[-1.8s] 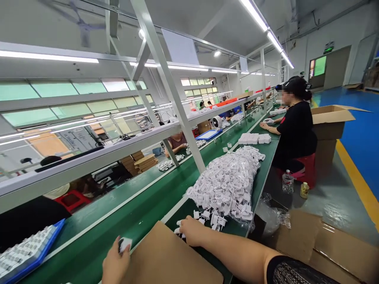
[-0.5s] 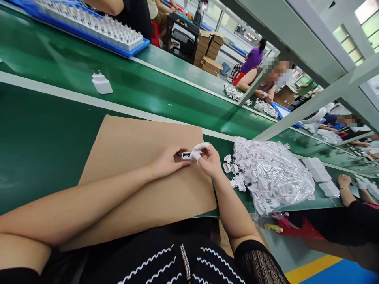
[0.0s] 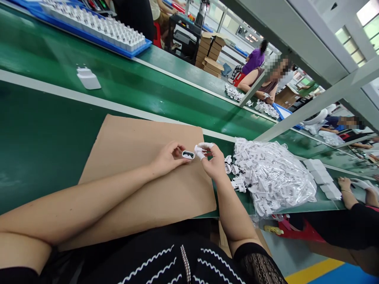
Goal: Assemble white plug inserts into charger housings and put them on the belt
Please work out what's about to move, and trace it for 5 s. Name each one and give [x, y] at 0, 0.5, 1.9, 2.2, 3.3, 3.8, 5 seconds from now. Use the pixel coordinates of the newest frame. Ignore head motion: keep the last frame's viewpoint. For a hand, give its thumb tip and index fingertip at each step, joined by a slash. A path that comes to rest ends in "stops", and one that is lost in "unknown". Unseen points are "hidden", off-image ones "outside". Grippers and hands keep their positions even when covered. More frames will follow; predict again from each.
white charger housing: [188, 155] [184, 155] [183, 158] [188, 160] [175, 111] [108, 87] [108, 87]
white plug insert: [200, 152] [196, 157] [187, 157] [192, 158] [175, 107] [103, 79] [103, 79]
left hand: [190, 160]/[184, 151] [192, 163]/[189, 152] [190, 165]/[183, 161] [191, 166]/[185, 162] [181, 114]/[171, 109] [202, 147]/[201, 142] [193, 156]/[194, 152]
right hand: [198, 152]/[198, 147] [193, 159]/[195, 151] [195, 162]/[184, 154] [194, 163]/[185, 154] [187, 159]/[187, 152] [204, 145]/[197, 138] [203, 147]/[179, 155]

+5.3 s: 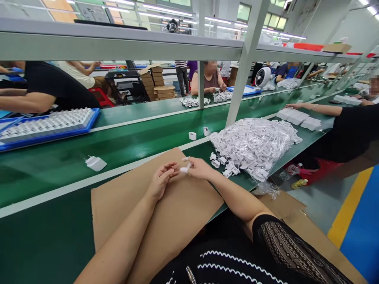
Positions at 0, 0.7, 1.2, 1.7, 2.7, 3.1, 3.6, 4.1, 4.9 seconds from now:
white charger housing: [192, 136] [192, 136] [192, 136] [192, 136] [173, 159] [158, 178] [152, 184] [151, 189] [145, 147]
white plug insert: hidden [183, 164] [190, 164] [191, 156] [187, 160] [172, 169] [157, 180] [153, 184] [145, 144]
left hand: [175, 169]/[175, 163] [171, 168]/[169, 166] [173, 149]/[162, 147] [169, 147]/[167, 145] unknown
right hand: [184, 169]/[183, 164] [192, 163]/[186, 155] [185, 170]/[181, 169] [186, 164]/[182, 161] [184, 164]/[182, 161] [177, 170]/[177, 167] [178, 176]/[171, 179] [174, 179]/[169, 180] [212, 162]/[207, 157]

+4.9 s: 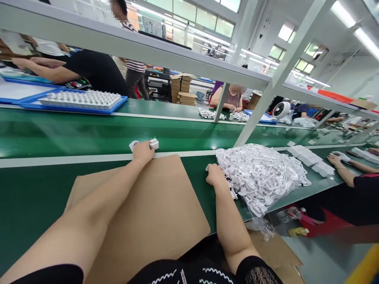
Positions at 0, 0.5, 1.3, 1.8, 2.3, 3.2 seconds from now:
white charger housing: [153, 144] [136, 149] stops
white plug insert: [155, 141] [139, 146] stops
white charger housing: [134, 146] [122, 148] [155, 172] [157, 181] [152, 183] [152, 185]
white plug insert: [209, 168] [174, 182] [175, 174] [175, 175] [168, 182] [167, 182]
left hand: [156, 148]/[152, 141] [124, 149]/[119, 148] [160, 173]/[155, 169] [170, 186]/[169, 179] [169, 187]/[169, 180] [169, 187]/[168, 182]
right hand: [210, 177]/[207, 171] [173, 189]/[172, 176] [171, 177]/[173, 169] [171, 174]/[173, 171] [171, 182]/[165, 177] [174, 183]/[167, 181]

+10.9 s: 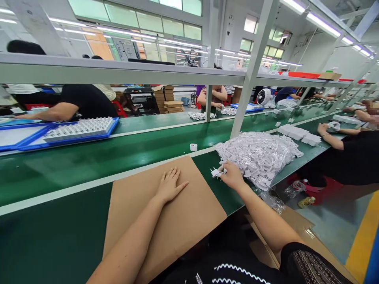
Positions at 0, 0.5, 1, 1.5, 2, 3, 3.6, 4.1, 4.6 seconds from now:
white charger housing: [194, 147] [194, 147] [194, 147] [185, 153] [182, 173] [181, 176] [185, 177] [187, 180] [179, 176]
white plug insert: [216, 172] [188, 178] [187, 175] [194, 167] [191, 171] [189, 179] [186, 178] [185, 180] [179, 176]
white plug insert: hidden hidden hidden hidden hidden hidden hidden [220, 174] [196, 172]
left hand: [187, 181]/[180, 170] [185, 180]/[181, 170] [182, 154]/[172, 146] [182, 161]/[176, 153] [189, 182]/[183, 173] [188, 180]/[186, 179] [189, 180]/[187, 176] [189, 183]/[187, 177] [184, 176]/[179, 174]
right hand: [220, 174]/[219, 172] [191, 180]/[187, 177] [194, 177]/[188, 179] [194, 168]/[195, 160] [189, 170]/[191, 166] [187, 177]/[183, 175] [188, 180]/[184, 173] [226, 177]/[219, 177] [199, 173]/[194, 168]

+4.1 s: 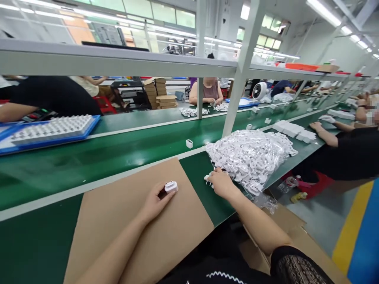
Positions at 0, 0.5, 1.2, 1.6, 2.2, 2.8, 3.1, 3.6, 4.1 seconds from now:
white charger housing: [171, 188] [162, 182] [137, 167] [125, 160] stops
white plug insert: [171, 185] [165, 181] [137, 165] [122, 156] stops
white charger housing: [189, 144] [189, 144] [189, 144] [176, 145] [168, 183] [156, 185] [156, 185] [157, 185] [169, 187]
white plug insert: [209, 178] [181, 177] [186, 164] [188, 164] [181, 170] [175, 182] [175, 181] [174, 180] [175, 184]
left hand: [173, 190]/[172, 183] [167, 183]/[163, 179] [156, 150]/[142, 139] [174, 151]/[171, 147] [180, 187]/[176, 182] [177, 185]/[174, 186] [177, 185]/[174, 186] [177, 186]/[175, 186] [179, 188]/[176, 185]
right hand: [215, 182]/[208, 181] [185, 178]/[179, 173] [186, 167]/[184, 163] [188, 164]/[188, 161] [179, 171]/[179, 161] [179, 181]/[170, 181] [180, 182]/[172, 182] [182, 182]/[174, 183] [180, 184]/[171, 182]

